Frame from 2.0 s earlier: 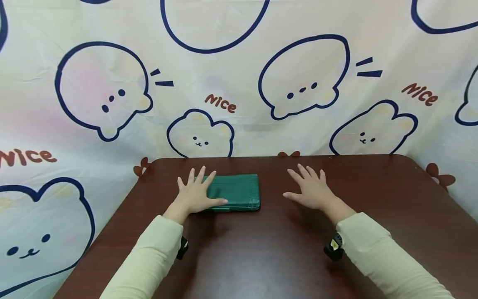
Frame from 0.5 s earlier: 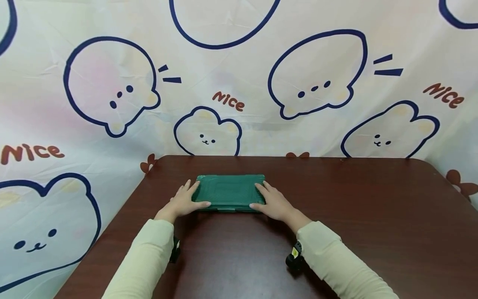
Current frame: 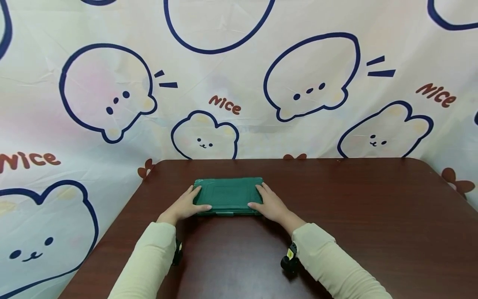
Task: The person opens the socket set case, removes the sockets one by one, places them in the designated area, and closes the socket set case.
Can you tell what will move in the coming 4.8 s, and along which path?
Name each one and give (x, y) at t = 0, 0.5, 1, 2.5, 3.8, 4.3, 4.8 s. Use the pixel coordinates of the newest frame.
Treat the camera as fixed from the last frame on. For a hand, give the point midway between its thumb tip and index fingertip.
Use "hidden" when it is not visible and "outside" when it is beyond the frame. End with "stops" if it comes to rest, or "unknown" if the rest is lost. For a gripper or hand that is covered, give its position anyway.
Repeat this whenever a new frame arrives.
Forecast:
green plastic socket set case: (228, 196) (228, 196) (230, 196) (274, 204) (290, 208) stops

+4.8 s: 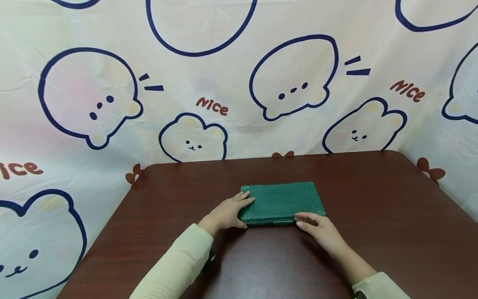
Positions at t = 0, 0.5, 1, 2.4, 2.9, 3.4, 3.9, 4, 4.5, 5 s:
green plastic socket set case: (282, 203) (281, 203) (281, 201) (281, 202) (280, 205) (277, 209) (275, 213) stops
left hand: (247, 212) (247, 210) (247, 208) (246, 209) (243, 210) (241, 210) (235, 211) (235, 211) (235, 206) (229, 201)
right hand: (290, 219) (289, 220) (282, 219) (280, 219) (289, 226) (310, 217) (305, 216) (305, 215) (304, 205) (304, 193)

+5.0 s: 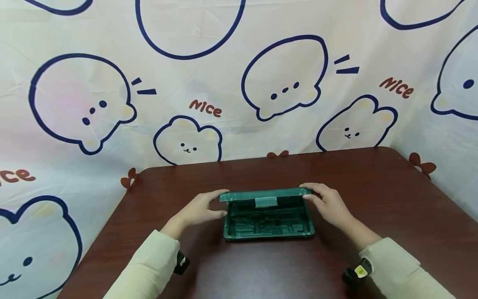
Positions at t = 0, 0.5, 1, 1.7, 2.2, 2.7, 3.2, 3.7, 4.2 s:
left hand: (224, 202) (222, 214) (235, 227) (235, 234) (234, 230) stops
right hand: (298, 191) (296, 180) (294, 174) (293, 169) (292, 172) (289, 179) (287, 183) stops

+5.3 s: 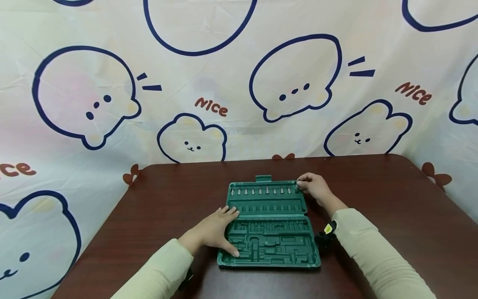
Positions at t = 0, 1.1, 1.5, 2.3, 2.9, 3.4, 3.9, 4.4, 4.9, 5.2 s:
small silver bit socket: (297, 187) (325, 202) stops
right hand: (292, 182) (317, 194) (318, 195) (318, 196) (318, 193) (299, 187) (286, 184) (284, 191) (284, 184) (284, 185)

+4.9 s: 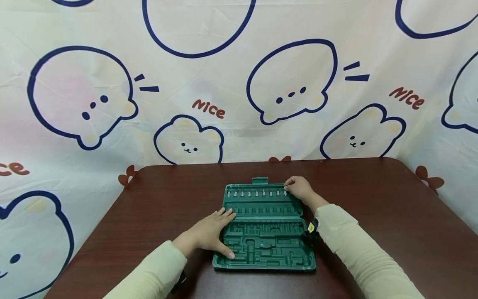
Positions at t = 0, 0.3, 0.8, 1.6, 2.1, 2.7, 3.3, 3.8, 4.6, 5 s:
small silver bit socket: (285, 193) (285, 192) (289, 189) (321, 194) (329, 201) stops
right hand: (280, 186) (280, 187) (287, 183) (317, 187) (322, 193) (321, 198) (321, 198) (320, 194) (288, 186) (276, 186)

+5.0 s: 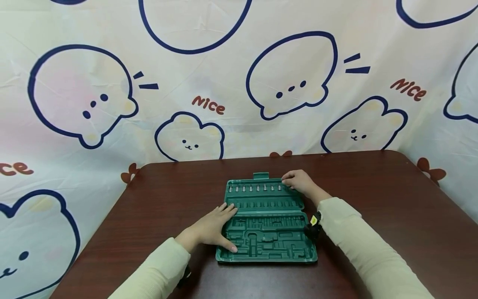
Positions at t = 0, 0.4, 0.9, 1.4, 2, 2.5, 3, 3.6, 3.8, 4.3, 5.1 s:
small silver bit socket: (280, 188) (280, 187) (280, 187) (279, 187) (280, 182) (293, 182) (325, 186) (337, 196) stops
right hand: (278, 181) (275, 184) (273, 183) (273, 180) (276, 176) (289, 175) (320, 177) (328, 189) stops

